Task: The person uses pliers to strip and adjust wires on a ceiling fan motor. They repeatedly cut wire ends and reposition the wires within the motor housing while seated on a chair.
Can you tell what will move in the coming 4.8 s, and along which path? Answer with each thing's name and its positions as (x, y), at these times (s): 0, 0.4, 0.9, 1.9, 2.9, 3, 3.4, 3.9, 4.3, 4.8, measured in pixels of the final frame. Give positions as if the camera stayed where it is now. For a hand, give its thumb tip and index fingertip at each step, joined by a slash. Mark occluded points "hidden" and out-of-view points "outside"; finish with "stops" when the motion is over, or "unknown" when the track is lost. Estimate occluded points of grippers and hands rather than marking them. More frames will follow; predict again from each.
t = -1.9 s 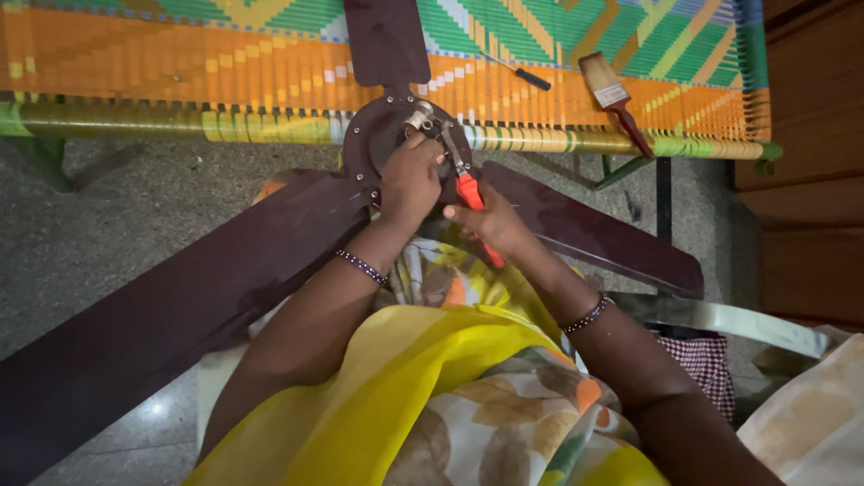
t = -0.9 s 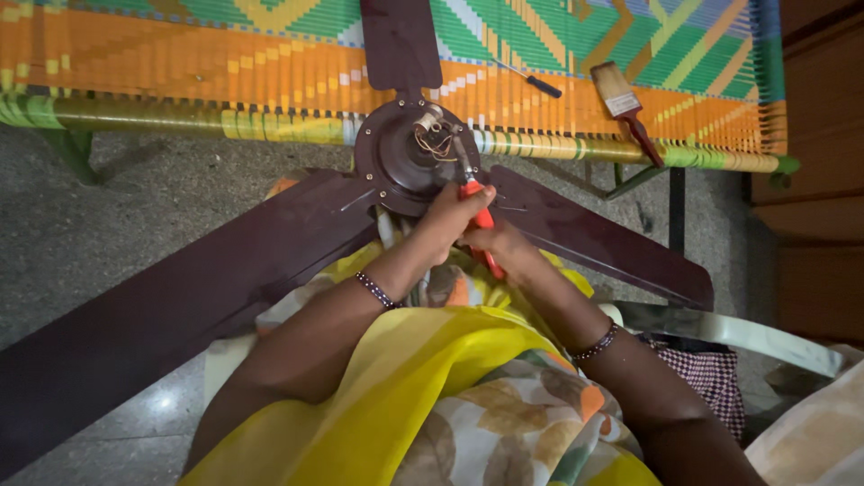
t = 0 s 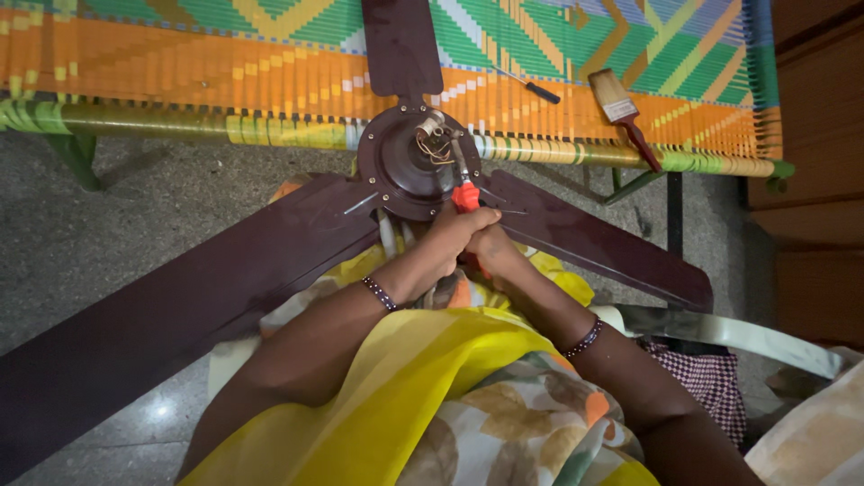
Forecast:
red-handled pliers: (468, 200) (473, 199) (469, 205) (466, 205) (502, 126) (498, 124) (493, 110) stops
thin fan motor wires: (435, 149) (435, 149) (427, 158) (427, 160) (429, 171) (430, 169) (431, 164) stops
left hand: (493, 211)/(486, 207) (495, 201)/(493, 208) (441, 177)/(432, 163) (433, 175)/(431, 170) (431, 180)/(432, 173) (432, 178)/(432, 173) (433, 172)/(435, 166) stops
right hand: (459, 238)/(452, 227) (468, 228)/(460, 229) (467, 230)/(471, 210) (471, 233)/(474, 232) (497, 153)/(509, 141) (496, 148)/(508, 136) (488, 136)/(491, 123) (454, 175)/(457, 164) (449, 179)/(455, 168) (451, 169)/(455, 161)

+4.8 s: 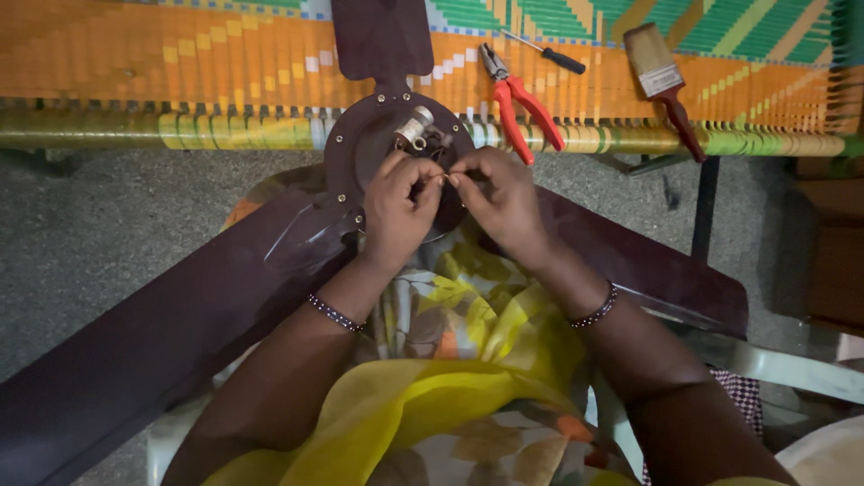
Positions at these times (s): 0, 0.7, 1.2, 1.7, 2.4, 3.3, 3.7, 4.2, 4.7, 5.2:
right hand: (454, 177)/(459, 168) (452, 185)/(455, 178) (446, 181)/(455, 172) (447, 181)/(450, 172) (461, 176)/(452, 187) (455, 200)/(447, 186) (455, 181)/(457, 167) (457, 184)/(451, 174) (451, 188)/(452, 174) (456, 174)/(455, 182)

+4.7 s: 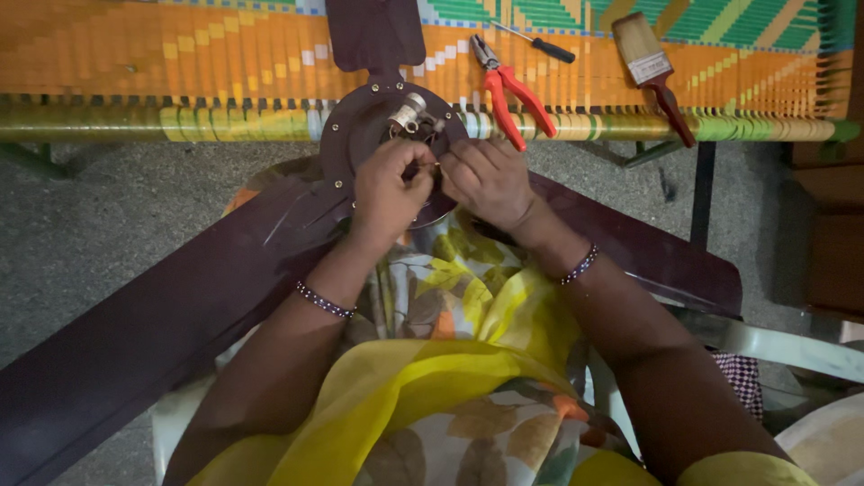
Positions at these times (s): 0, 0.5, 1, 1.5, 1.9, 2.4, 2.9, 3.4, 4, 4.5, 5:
right hand: (446, 173)/(446, 157) (450, 159)/(449, 167) (446, 170)/(442, 155) (453, 160)/(452, 170) (451, 164)/(453, 163) (452, 161)/(446, 164) (447, 154)/(449, 158) (460, 141)/(460, 136) (447, 161)/(449, 161) (447, 172)/(439, 160) (471, 152)/(459, 162)

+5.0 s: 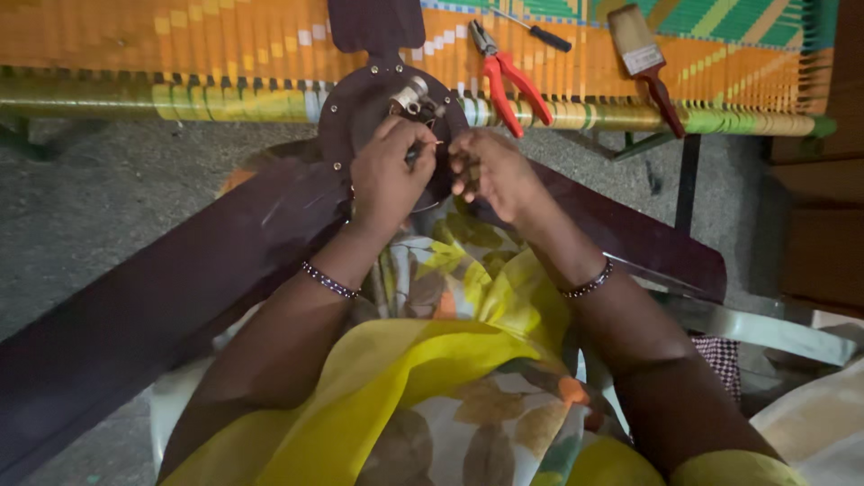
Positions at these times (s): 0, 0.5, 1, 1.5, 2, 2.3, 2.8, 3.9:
right hand: (470, 141)/(458, 151) (447, 148)/(446, 146) (453, 151)/(447, 148) (461, 138)/(455, 158) (448, 149)/(447, 150) (445, 159)/(445, 151) (454, 154)/(453, 142) (455, 153)/(458, 141)

